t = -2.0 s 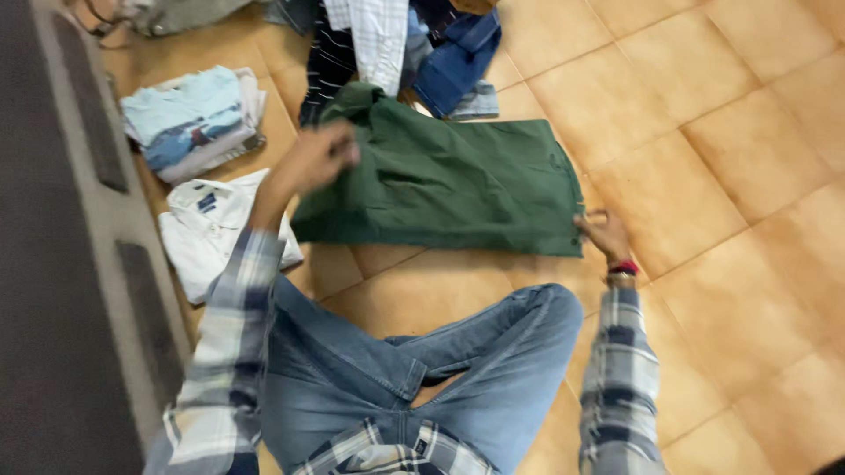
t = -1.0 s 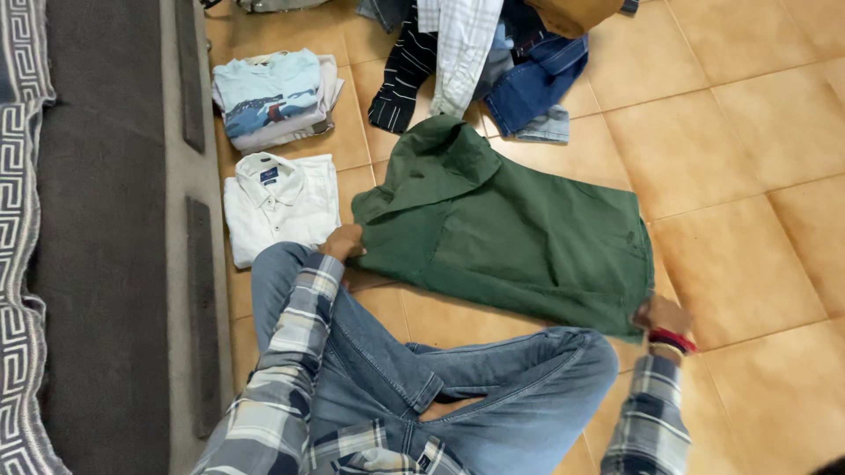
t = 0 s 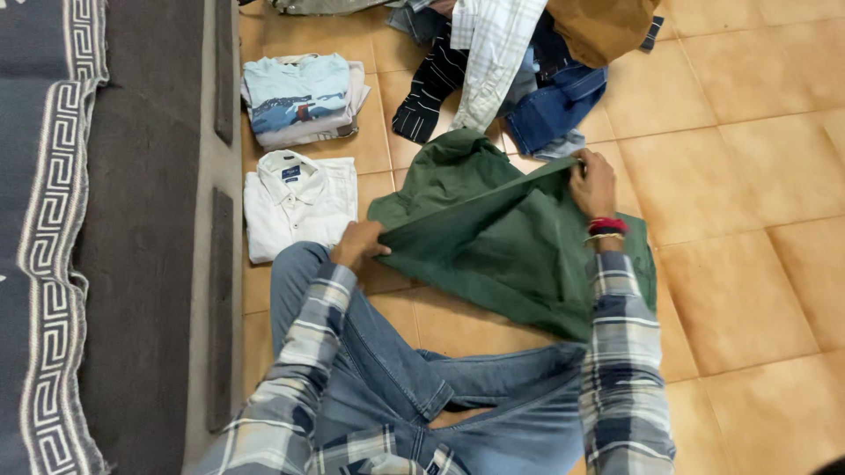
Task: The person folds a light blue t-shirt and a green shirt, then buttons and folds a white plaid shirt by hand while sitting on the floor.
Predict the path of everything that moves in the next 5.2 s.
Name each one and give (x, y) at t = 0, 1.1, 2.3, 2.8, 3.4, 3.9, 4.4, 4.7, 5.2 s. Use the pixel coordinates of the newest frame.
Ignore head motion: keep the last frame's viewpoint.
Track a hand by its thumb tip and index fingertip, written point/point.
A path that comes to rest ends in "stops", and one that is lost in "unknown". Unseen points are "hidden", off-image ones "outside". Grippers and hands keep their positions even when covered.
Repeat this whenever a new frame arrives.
green shirt: (508, 240) (508, 238) (512, 264) (503, 261) (501, 259) (506, 260) (493, 256) (495, 257) (504, 264)
left hand: (387, 254)/(385, 235) (383, 246)/(398, 243) (414, 203)/(412, 200) (405, 231)/(408, 212) (406, 233)/(410, 221) (411, 227)/(418, 219) (404, 224)/(411, 217) (404, 227)/(412, 219) (397, 228)/(406, 225)
right hand: (574, 165)/(574, 159) (608, 325)/(591, 293) (645, 325)/(636, 298) (552, 221)/(555, 213) (564, 247)/(567, 231) (564, 254)/(583, 252) (635, 284)/(624, 283) (604, 283)/(631, 261) (602, 358)/(612, 317)

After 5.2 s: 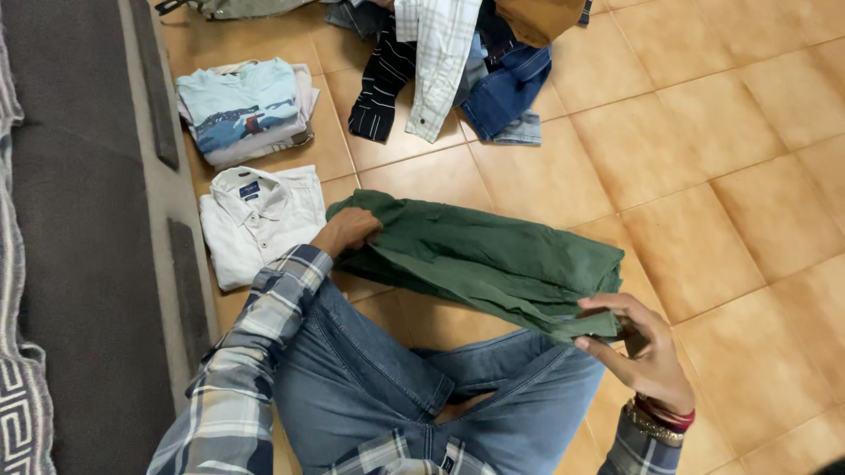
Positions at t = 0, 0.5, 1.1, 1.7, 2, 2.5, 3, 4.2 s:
green shirt: (475, 261) (468, 268) (469, 264) (435, 253) (429, 254) (418, 253) (434, 256) (463, 261)
left hand: (363, 238)/(372, 234) (364, 244)/(362, 240) (390, 233)/(384, 208) (480, 289)/(477, 265) (467, 264)/(450, 247) (403, 271)/(373, 267) (392, 249)/(378, 257) (420, 276)/(409, 253)
right hand: (582, 341)/(586, 300) (602, 277)/(619, 259) (581, 287)/(594, 292) (504, 263)/(523, 242) (467, 278)/(481, 251) (455, 262)/(468, 238) (444, 266)/(455, 240) (510, 244)/(525, 236)

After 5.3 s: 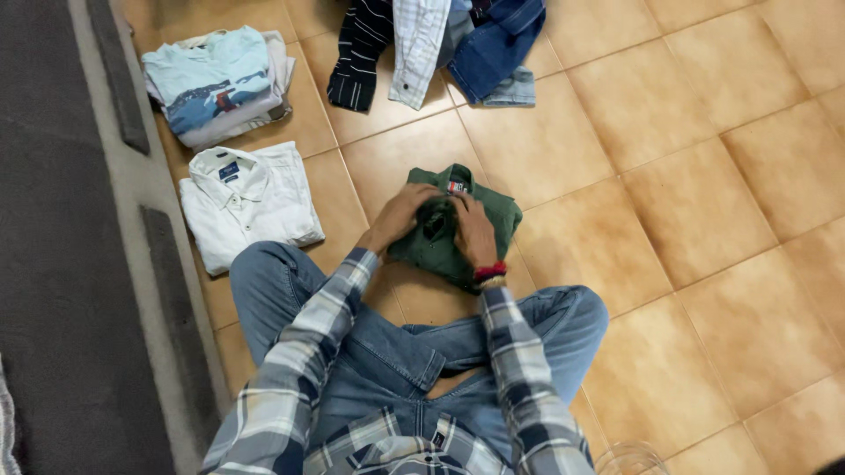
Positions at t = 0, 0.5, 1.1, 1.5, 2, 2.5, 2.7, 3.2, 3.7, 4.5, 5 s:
green shirt: (449, 230) (446, 221) (448, 222) (447, 227) (441, 227) (447, 230) (437, 234) (373, 177) (211, 185) (232, 187) (232, 187)
white plaid shirt: (417, 46) (417, 46) (417, 46) (417, 46) (417, 46) (417, 46) (417, 46) (417, 46) (417, 46) (417, 46) outside
left hand: (413, 210)/(437, 190) (432, 209)/(460, 198) (438, 197)/(446, 190) (439, 240)/(434, 218) (433, 242)/(433, 219) (392, 240)/(384, 245) (385, 232)/(369, 229) (338, 177)/(329, 165) (189, 222)/(154, 203) (337, 96)/(333, 80) (426, 32)/(389, 17)
right hand: (461, 224)/(452, 203) (469, 213)/(463, 205) (449, 212)/(453, 194) (445, 214)/(444, 199) (453, 203)/(453, 198) (458, 205)/(465, 196) (479, 232)/(501, 229) (412, 197)/(418, 181) (263, 200)/(277, 184) (417, 171)/(430, 158) (431, 174)/(444, 165)

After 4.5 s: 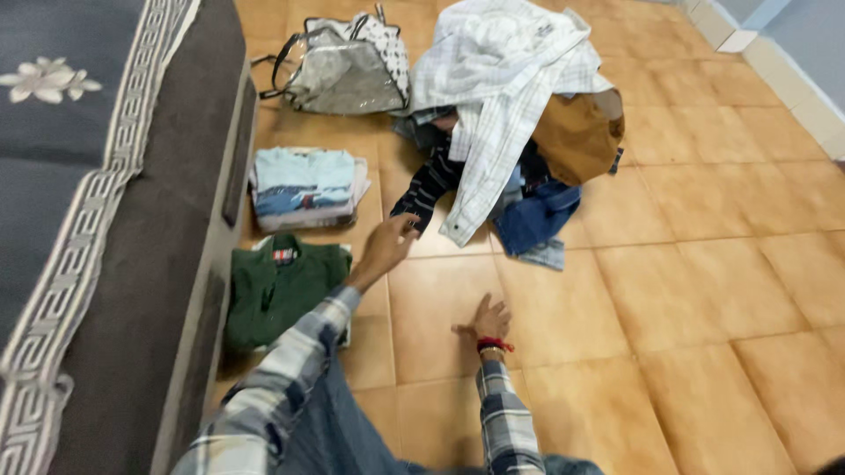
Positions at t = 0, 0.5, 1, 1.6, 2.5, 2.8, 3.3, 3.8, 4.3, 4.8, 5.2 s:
white plaid shirt: (502, 73) (525, 61) (538, 133) (455, 204) (478, 288) (530, 292) outside (550, 310) (543, 337) (547, 347) (517, 348)
left hand: (413, 233)/(413, 219) (495, 194)/(466, 175) (471, 374)/(468, 370) (424, 279)/(418, 275) (416, 210)/(419, 210) (516, 232)/(498, 224) (492, 409)/(525, 426) (533, 158)/(546, 137) (475, 400)/(475, 371) (477, 373)/(465, 346) (434, 373)/(438, 352)
right hand: (458, 305)/(473, 296) (469, 310)/(483, 304) (490, 304)/(488, 304) (469, 298)/(470, 297) (565, 345)/(558, 349) (602, 346)/(601, 336) (522, 429)/(538, 385) (558, 382)/(568, 376) (516, 395)/(523, 390) (551, 394)/(548, 388) (542, 399)/(542, 393)

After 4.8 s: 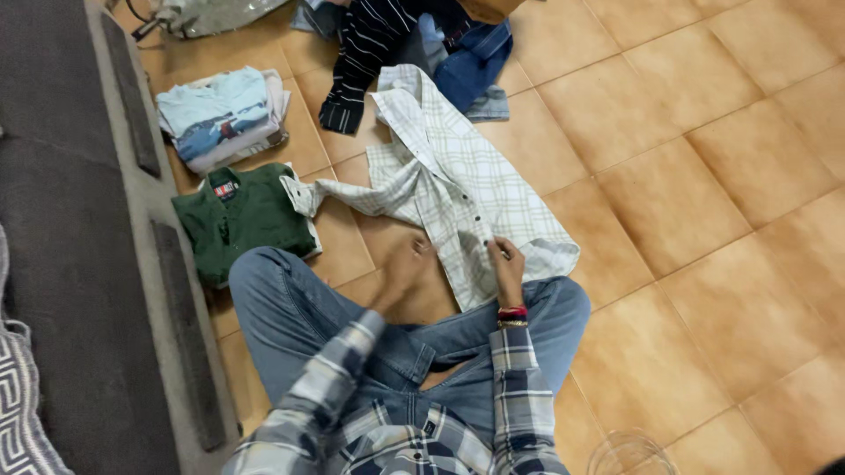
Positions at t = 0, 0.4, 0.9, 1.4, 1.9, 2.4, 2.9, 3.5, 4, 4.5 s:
white plaid shirt: (462, 191) (432, 197) (398, 198) (402, 200) (403, 204) (401, 209) stops
left hand: (422, 247)/(405, 228) (382, 260)/(381, 240) (399, 271)/(392, 261) (399, 280)/(395, 280) (399, 279)/(396, 281) (402, 276)/(398, 276) (410, 276)/(406, 276) (408, 277)/(410, 280) (407, 274)/(410, 276) (414, 277)/(415, 270)
right hand: (490, 243)/(488, 239) (483, 248)/(483, 244) (428, 289)/(424, 280) (416, 256)/(419, 252) (412, 262)/(417, 259) (425, 268)/(430, 268) (412, 279)/(417, 277) stops

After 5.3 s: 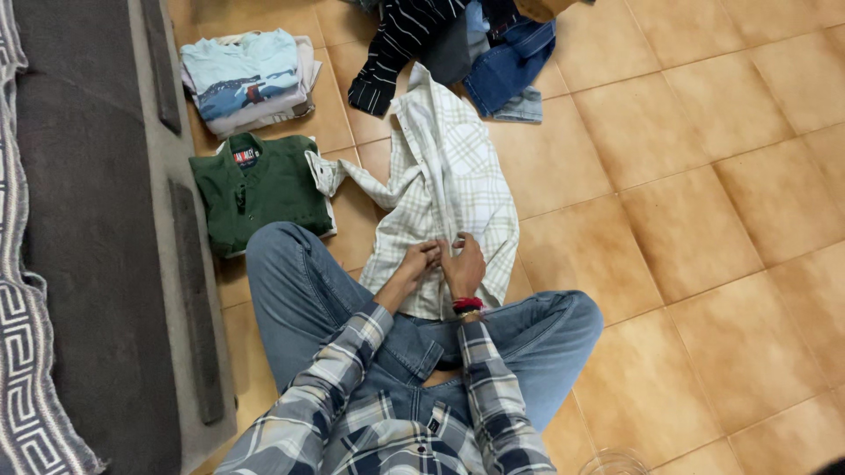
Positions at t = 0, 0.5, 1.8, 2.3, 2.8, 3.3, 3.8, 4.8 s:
left hand: (439, 250)/(446, 241) (443, 252)/(447, 245) (443, 241)/(441, 240) (445, 244)/(445, 241) (442, 241)/(441, 239) (433, 217)/(439, 214) stops
right hand: (442, 240)/(461, 235) (454, 240)/(461, 240) (448, 248)/(453, 243) (449, 247)/(451, 243) (448, 244)/(454, 240) (443, 213)/(454, 211) (446, 218)/(448, 216) (443, 218)/(447, 214)

